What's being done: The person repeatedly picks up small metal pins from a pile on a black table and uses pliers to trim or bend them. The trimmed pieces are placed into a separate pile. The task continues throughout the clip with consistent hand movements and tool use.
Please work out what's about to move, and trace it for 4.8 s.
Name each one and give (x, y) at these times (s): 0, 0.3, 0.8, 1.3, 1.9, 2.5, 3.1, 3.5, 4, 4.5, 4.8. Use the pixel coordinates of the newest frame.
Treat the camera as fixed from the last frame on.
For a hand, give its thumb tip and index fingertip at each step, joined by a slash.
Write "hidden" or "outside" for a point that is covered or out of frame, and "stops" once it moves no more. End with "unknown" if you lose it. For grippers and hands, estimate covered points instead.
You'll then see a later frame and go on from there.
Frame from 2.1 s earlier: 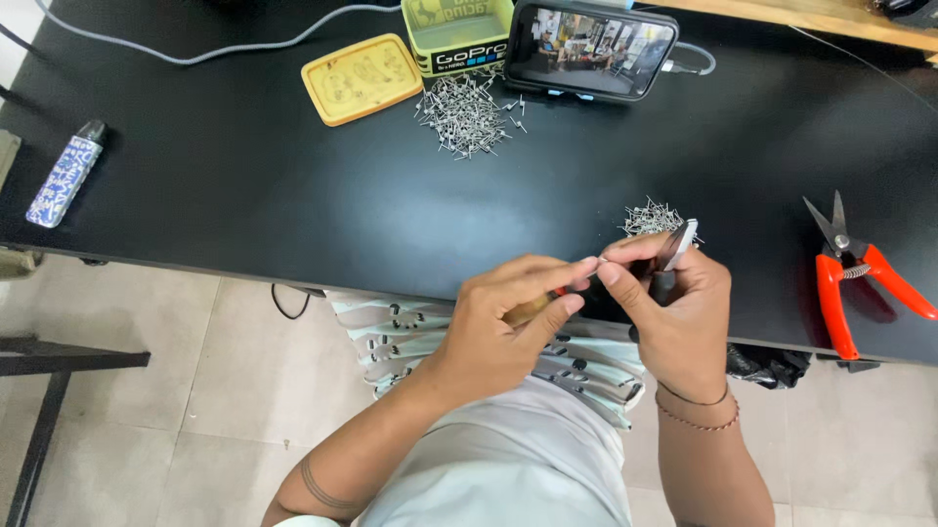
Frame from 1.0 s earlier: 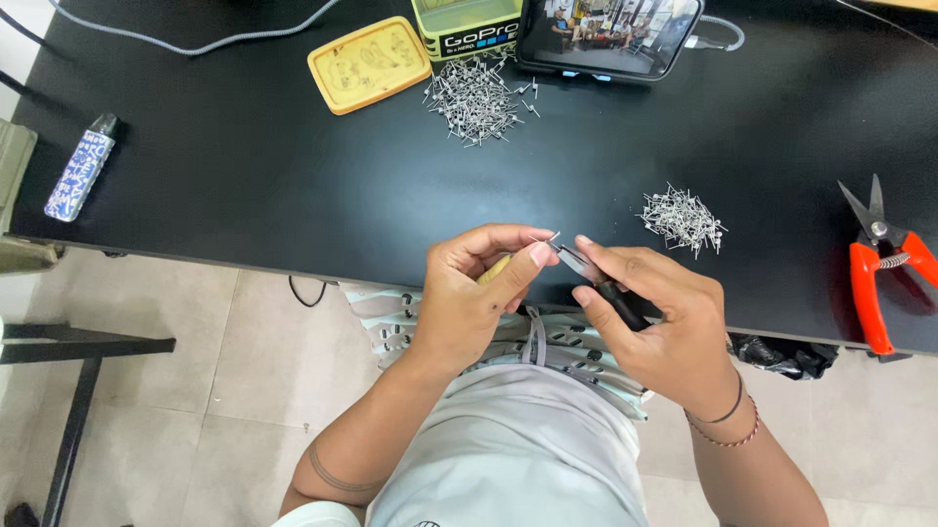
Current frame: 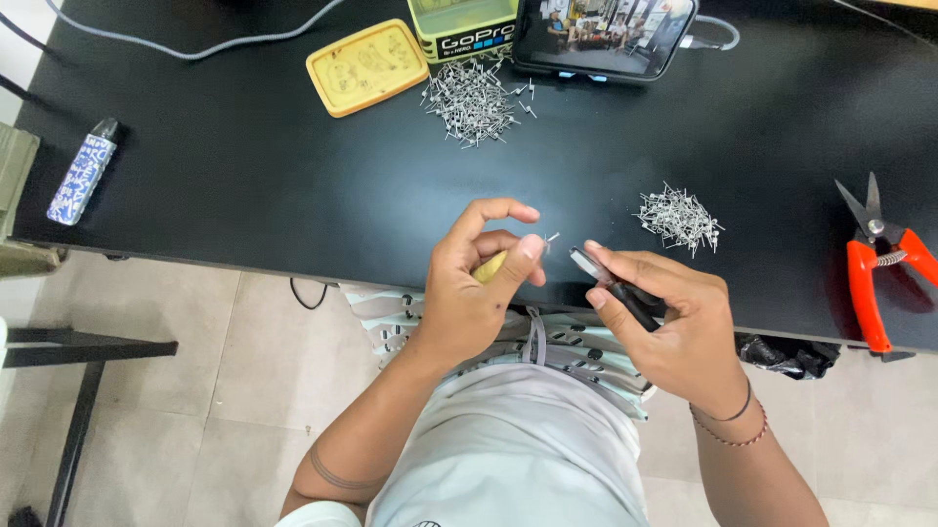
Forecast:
black-handled pliers: (619, 290) (609, 290) (606, 285) (608, 285) (610, 283) (610, 284) (610, 282) (608, 288) (611, 285) (577, 275) (551, 252)
wooden-handled winding tool: (498, 263) (494, 263) (501, 261) (505, 249) (496, 259) (503, 265) (508, 262) (513, 289) (504, 264) (488, 256) hidden
small coiled metal pin: (547, 243) (544, 232) (547, 235) (541, 220) (542, 232) (549, 237) (553, 236) (554, 249) (557, 240) (538, 225) (517, 224)
left hand: (534, 238)/(536, 219) (537, 241)/(548, 228) (549, 250)/(548, 230) (535, 232)/(532, 219) (538, 256)/(533, 218) (550, 259)/(534, 216) (556, 256)/(546, 225) (535, 256)/(553, 253) (549, 243)/(548, 234) (532, 235)/(532, 219) (515, 232)/(517, 216)
right hand: (589, 288)/(588, 258) (581, 284)/(581, 257) (576, 276)/(576, 254) (577, 282)/(574, 261) (581, 286)/(574, 264) (584, 290)/(576, 266) (583, 288)/(577, 261) (583, 291)/(577, 264) (584, 291)/(580, 261) (567, 280)/(570, 249) (580, 267)/(589, 229)

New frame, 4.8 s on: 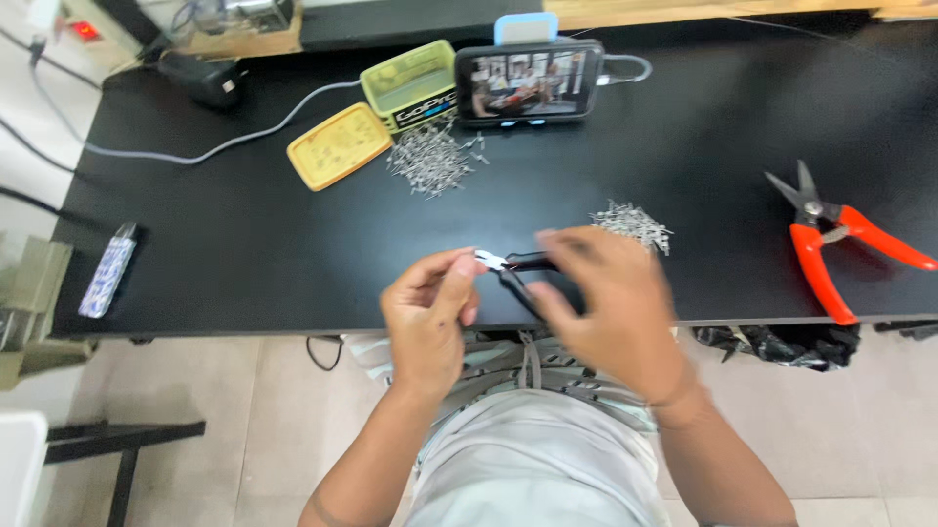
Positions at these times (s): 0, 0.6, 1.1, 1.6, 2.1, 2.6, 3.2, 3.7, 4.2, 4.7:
wooden-handled winding tool: hidden hidden hidden (500, 262) (508, 261) (386, 246) (375, 265) (372, 265) (372, 265) (370, 257)
red-handled snips: (830, 230) (875, 213) (559, 278) (549, 275) (566, 270) (728, 272) (774, 212) (791, 215) stops
small coiled metal pin: (472, 253) (511, 204) (521, 206) (532, 212) (544, 211) hidden hidden hidden hidden hidden
left hand: (470, 260)/(471, 247) (504, 221)/(509, 208) (519, 225)/(518, 217) (524, 230)/(523, 222) (544, 224)/(532, 216) (402, 231)/(386, 191) (395, 246)/(400, 238) (394, 243)/(401, 231) (395, 245)/(400, 233) (388, 234)/(384, 217)
right hand: (535, 283)/(537, 248) (890, 237)/(872, 190) (562, 311)/(530, 267) (556, 307)/(539, 311) (570, 299)/(530, 292) (735, 305)/(695, 257) (728, 222)/(790, 177) (516, 300)/(512, 251) (520, 297)/(515, 252) (526, 292)/(522, 252)

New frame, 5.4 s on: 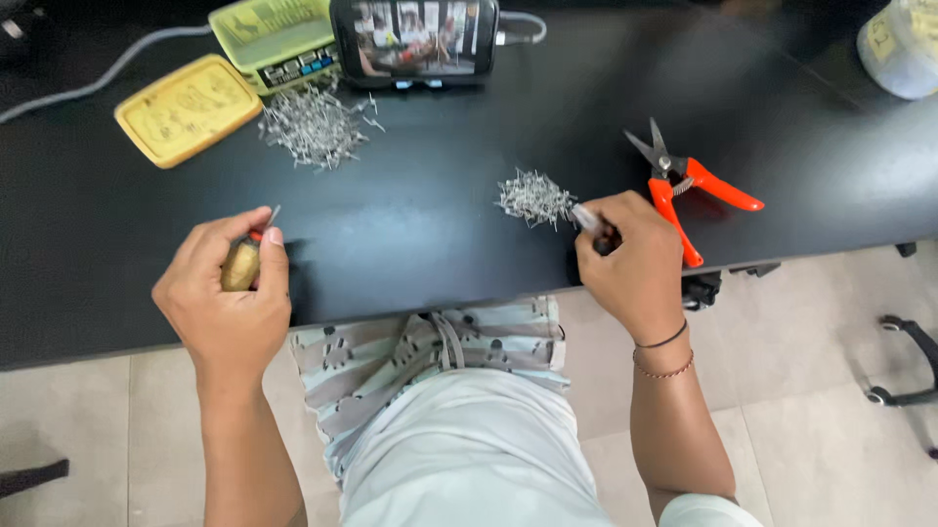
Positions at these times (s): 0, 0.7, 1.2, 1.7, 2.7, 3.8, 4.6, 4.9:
black-handled pliers: (598, 231) (597, 226) (595, 264) (535, 274) (478, 275) stops
wooden-handled winding tool: (246, 258) (263, 265) (355, 311) (392, 299) (354, 287) (354, 278) (363, 281) (365, 281)
small coiled metal pin: hidden hidden hidden (443, 260) (408, 249) (395, 237) (409, 238) (411, 237)
left hand: (265, 227)/(268, 217) (297, 246)/(274, 208) (387, 283)/(398, 248) (432, 287)/(422, 249) (390, 259)/(399, 245) (383, 249)/(402, 233) (404, 262)/(404, 238) (405, 261)/(408, 237)
right hand: (598, 234)/(583, 227) (574, 221)/(581, 222) (537, 236)/(544, 246) (454, 262)/(462, 261) (444, 284)/(438, 245) (453, 279)/(448, 241) (447, 269)/(442, 231) (453, 275)/(447, 234)

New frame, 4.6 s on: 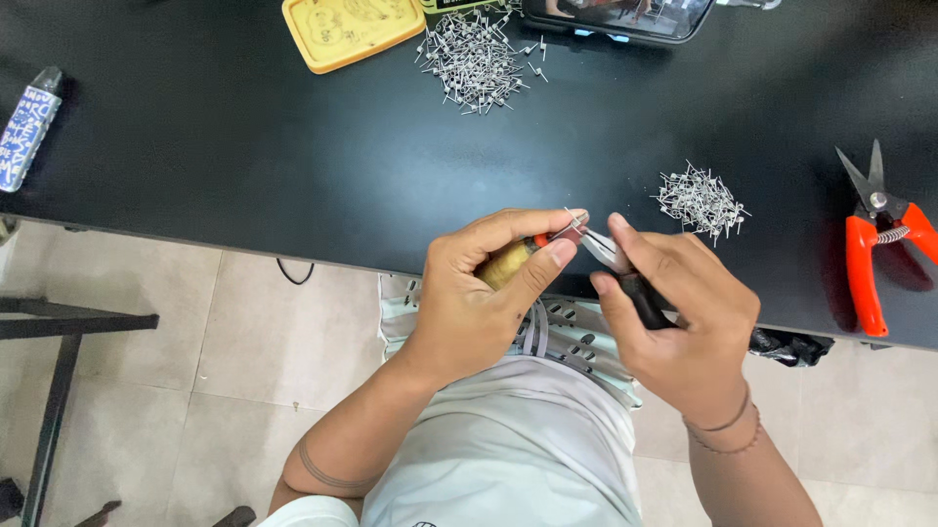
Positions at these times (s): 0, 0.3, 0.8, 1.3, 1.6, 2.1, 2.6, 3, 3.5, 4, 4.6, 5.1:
black-handled pliers: (630, 278) (633, 282) (629, 272) (632, 278) (629, 280) (642, 287) (645, 292) (635, 290) (638, 289) (632, 291) (650, 297) (662, 304)
wooden-handled winding tool: (514, 258) (517, 258) (526, 239) (526, 236) (525, 232) (522, 257) (520, 285) (522, 279) (526, 272) (517, 278) stops
small coiled metal pin: (575, 222) (577, 222) (575, 205) (570, 204) (566, 205) (578, 225) (583, 243) (577, 238) (580, 238) (580, 249) (585, 245) (580, 254)
left hand: (567, 250)/(575, 222) (570, 249)/(579, 222) (562, 221)/(571, 190) (554, 211)/(564, 198) (548, 210)/(560, 197) (572, 250)/(562, 208) (558, 255)/(582, 241) (567, 246)/(570, 231) (574, 255)/(569, 234) (569, 265)/(575, 240) (573, 249)/(579, 237) (565, 262)/(572, 253)
right hand: (600, 266)/(614, 223) (604, 276)/(616, 228) (598, 275)/(598, 231) (602, 280)/(601, 236) (600, 282)/(599, 237) (613, 289)/(606, 246) (614, 295)/(604, 255) (606, 293)/(595, 251) (608, 293)/(597, 254) (605, 294)/(599, 267) (624, 298)/(622, 263) (627, 296)/(636, 253)

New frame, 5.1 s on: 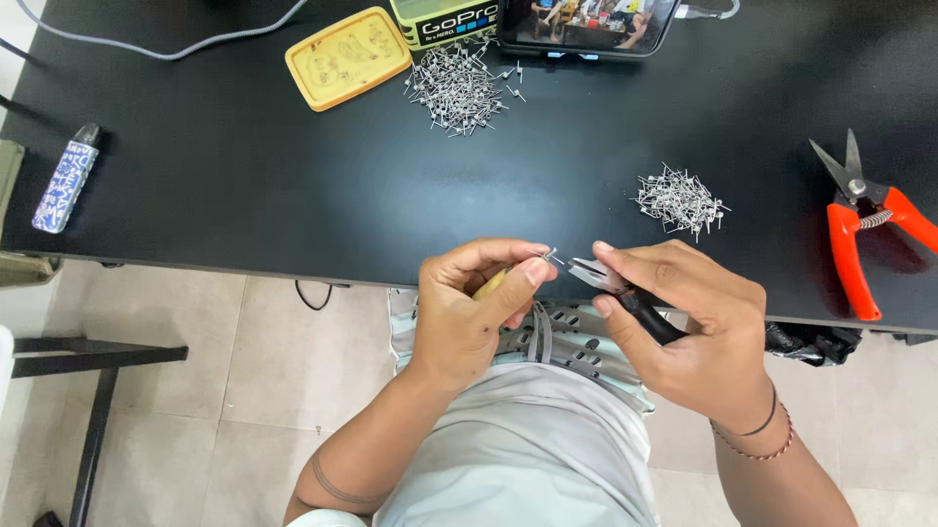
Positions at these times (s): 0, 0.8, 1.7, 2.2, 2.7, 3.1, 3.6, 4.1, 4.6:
black-handled pliers: (629, 297) (625, 318) (633, 393) (642, 391) (628, 418) (643, 412) (699, 393) (709, 371) (763, 260)
wooden-handled winding tool: (497, 281) (496, 307) (518, 372) (508, 364) (520, 406) (515, 398) (509, 377) (439, 210) (456, 226)
small coiled metal pin: (551, 256) (553, 301) (553, 397) (549, 416) (545, 437) (538, 427) hidden hidden hidden
left hand: (538, 265)/(545, 256) (544, 297)/(540, 314) (547, 396)/(567, 376) (539, 368)/(553, 361) (545, 435)/(563, 403) (534, 420)/(562, 395) (527, 384)/(541, 364) (460, 188)/(419, 114) (482, 204)/(480, 194)
right hand: (597, 292)/(600, 251) (590, 322)/(592, 274) (617, 394)/(612, 352) (602, 387)/(608, 343) (613, 434)/(608, 390) (624, 418)/(623, 388) (682, 360)/(693, 344) (679, 337)/(690, 320) (734, 241)/(724, 244)

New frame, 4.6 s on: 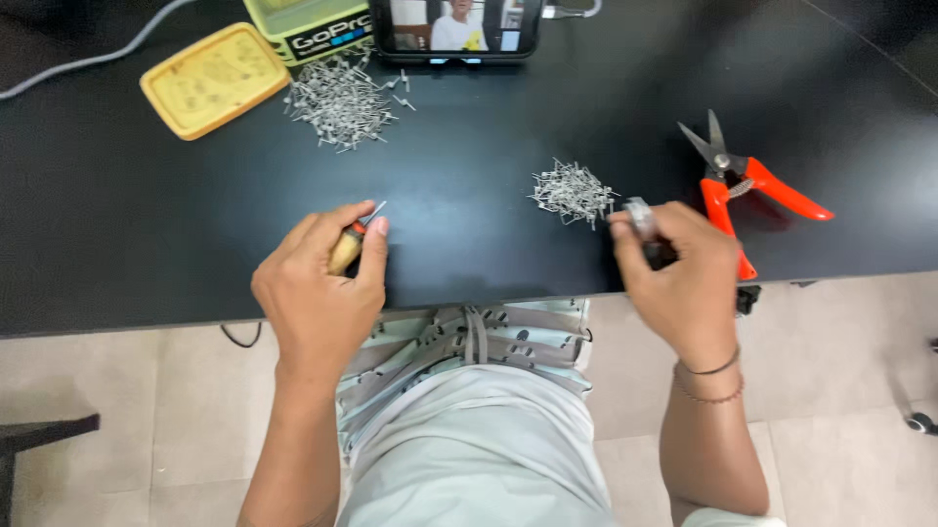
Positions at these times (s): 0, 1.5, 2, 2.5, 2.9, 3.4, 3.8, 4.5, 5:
black-handled pliers: (649, 237) (615, 264) (544, 290) (527, 290) (526, 291) (525, 289) (542, 289) (517, 284) (524, 281)
wooden-handled winding tool: (350, 244) (475, 302) (419, 292) (405, 293) (407, 293) (414, 283) (413, 282) (407, 284) (416, 262)
small coiled metal pin: hidden (540, 260) (475, 256) (463, 254) (465, 256) (468, 251) (462, 251) (454, 242) (454, 228)
left hand: (375, 218)/(371, 208) (519, 292)/(524, 254) (460, 265)/(475, 248) (445, 262)/(458, 253) (452, 266)/(460, 259) (454, 257)/(447, 280) (450, 252)/(448, 232) (449, 267)/(453, 240) (444, 243)/(431, 223)
right hand: (623, 223)/(614, 227) (550, 259)/(558, 253) (527, 301)/(518, 259) (499, 292)/(496, 252) (502, 291)/(494, 253) (505, 294)/(497, 253) (520, 291)/(514, 250) (494, 281)/(490, 248) (501, 285)/(495, 249)

